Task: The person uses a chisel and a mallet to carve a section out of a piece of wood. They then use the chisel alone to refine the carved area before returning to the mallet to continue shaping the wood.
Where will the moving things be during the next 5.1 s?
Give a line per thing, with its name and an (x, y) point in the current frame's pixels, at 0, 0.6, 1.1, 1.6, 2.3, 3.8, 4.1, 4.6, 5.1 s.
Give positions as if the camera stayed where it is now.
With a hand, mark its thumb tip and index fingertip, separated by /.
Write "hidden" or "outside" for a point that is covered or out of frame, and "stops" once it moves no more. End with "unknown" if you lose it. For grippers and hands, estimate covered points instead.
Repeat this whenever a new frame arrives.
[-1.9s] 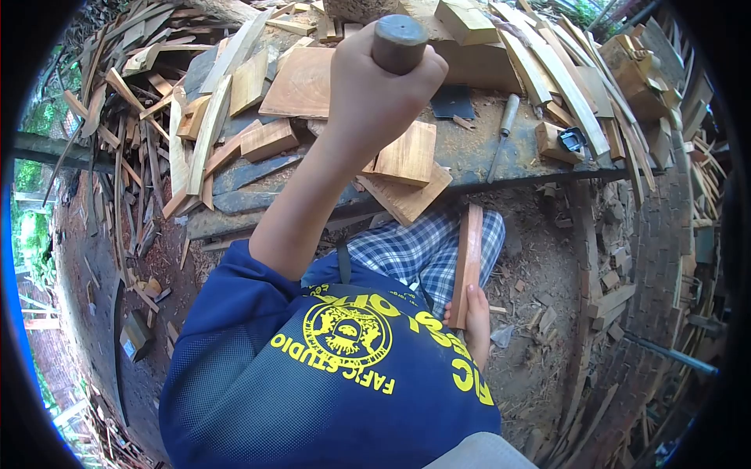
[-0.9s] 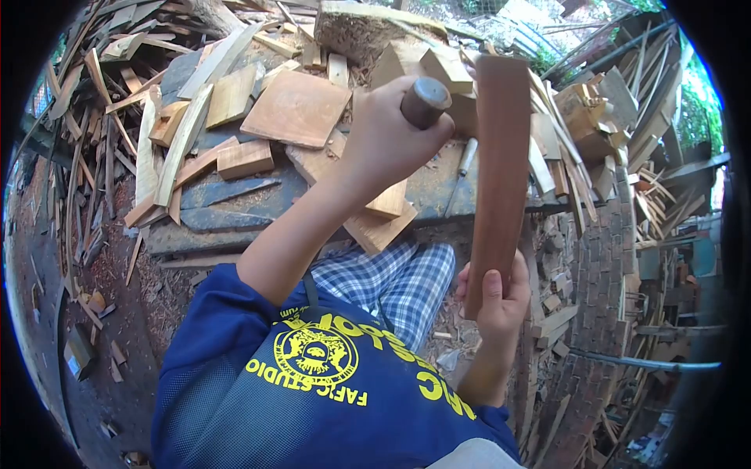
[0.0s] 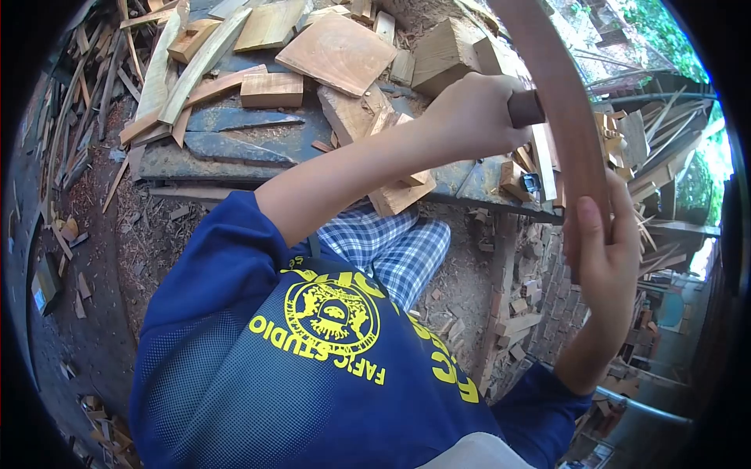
wood-handled chisel: (523, 109) (419, 24) (441, 48) (468, 65) (500, 92) (512, 93) (510, 89) (512, 91) (513, 97)
long reddish wooden mallet stick: (571, 129) (683, 295) (657, 356) (645, 367) (642, 365) (646, 204) (712, 213) (694, 146) (617, 153)
left hand: (522, 129)/(512, 113) (456, 40)/(445, 51) (474, 69)/(460, 71) (497, 85)/(485, 82) (517, 112)/(507, 100) (522, 113)/(514, 97) (519, 108)/(513, 94) (520, 109)/(516, 95) (525, 116)/(516, 102)
right hand: (612, 194)/(608, 165) (694, 316)/(691, 267) (643, 373)/(648, 337) (627, 382)/(638, 346) (622, 381)/(633, 343) (617, 286)/(619, 254) (708, 223)/(689, 190) (663, 160)/(640, 145) (614, 157)/(623, 123)

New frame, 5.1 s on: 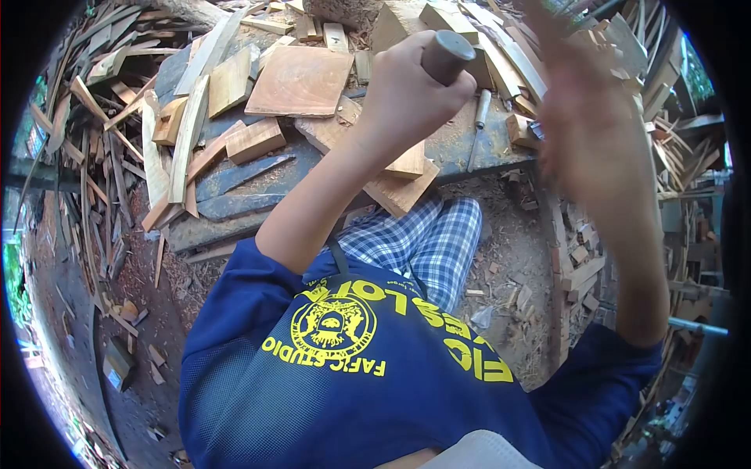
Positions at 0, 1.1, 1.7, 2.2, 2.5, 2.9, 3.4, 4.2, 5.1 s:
wood-handled chisel: (445, 60) (450, 83) (443, 79) (423, 75) (441, 81) (463, 99) (463, 89) (456, 73) (416, 133)
long reddish wooden mallet stick: (569, 70) (572, 88) (713, 188) (527, 128) (685, 145) (522, 115) (534, 111) (700, 194) hidden
left hand: (465, 74)/(452, 63) (476, 101)/(471, 87) (468, 96)/(454, 86) (453, 90)/(445, 80) (461, 92)/(452, 83) (486, 110)/(477, 94) (485, 106)/(478, 86) (467, 95)/(458, 72) (483, 126)/(465, 100)
right hand: (562, 77)/(562, 29) (595, 134)/(590, 96) unknown

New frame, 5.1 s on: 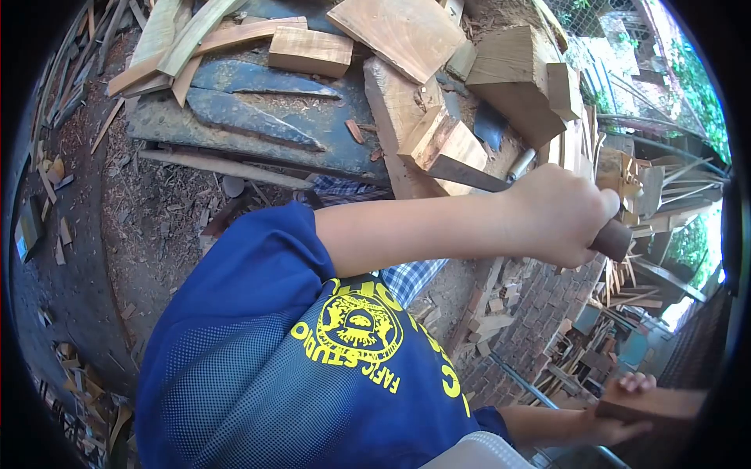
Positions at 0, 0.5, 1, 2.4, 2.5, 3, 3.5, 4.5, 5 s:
wood-handled chisel: (522, 197) (517, 187) (517, 195) (518, 200) (514, 198) (513, 197) (508, 198) (398, 131) (407, 173)
long reddish wooden mallet stick: (659, 406) (649, 438) (662, 392) (612, 315) (643, 372) (647, 374) (646, 373) (469, 288) (433, 281)
left hand: (583, 247)/(585, 216) (587, 240)/(588, 203) (578, 247)/(586, 217) (577, 254)/(582, 225) (574, 253)/(582, 225) (572, 253)/(579, 229) (567, 253)/(575, 228) (452, 113)/(439, 89) (418, 198)/(431, 154)
right hand: (650, 410)/(655, 376) (639, 443)/(653, 395) (644, 404)/(654, 354) (577, 374)/(588, 346) (605, 398)/(613, 367) (619, 398)/(627, 368) (634, 395)/(626, 362) (461, 298)/(455, 290) (433, 286)/(422, 280)

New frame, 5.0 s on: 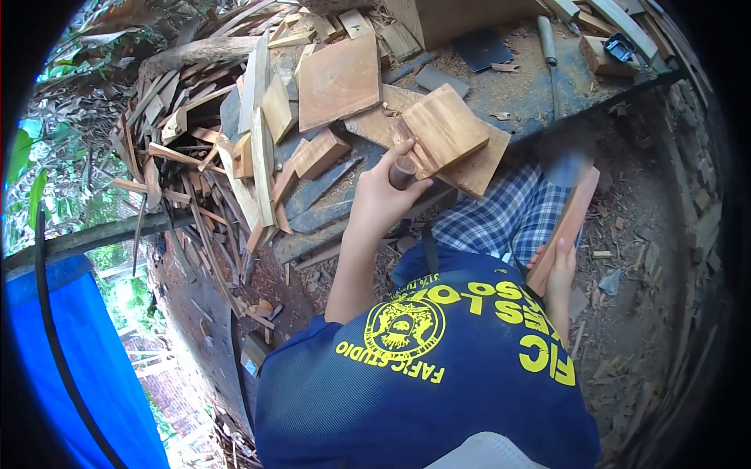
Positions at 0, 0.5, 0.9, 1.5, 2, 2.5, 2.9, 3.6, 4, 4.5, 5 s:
wood-handled chisel: (401, 176) (408, 168) (353, 168) (394, 149) (342, 103) (351, 92) (370, 75) (386, 72) (376, 52) (352, 10) (393, 21)
long reddish wooden mallet stick: (564, 231) (565, 229) (565, 227) (566, 228) (566, 227) (566, 225) (566, 221) (567, 222) (567, 223) (552, 43) outside
notched square wood block: (440, 130) (443, 129) (442, 134) (443, 130) (456, 121) stops
left hand: (428, 184)/(410, 145) (431, 160)/(414, 151) (372, 138)/(361, 141) (426, 144)/(408, 136) (383, 82)/(367, 93) (315, 34)/(314, 52) (343, 12)/(338, 30) (364, 7)/(361, 24) outside/(378, 13) outside (435, 2)/outside

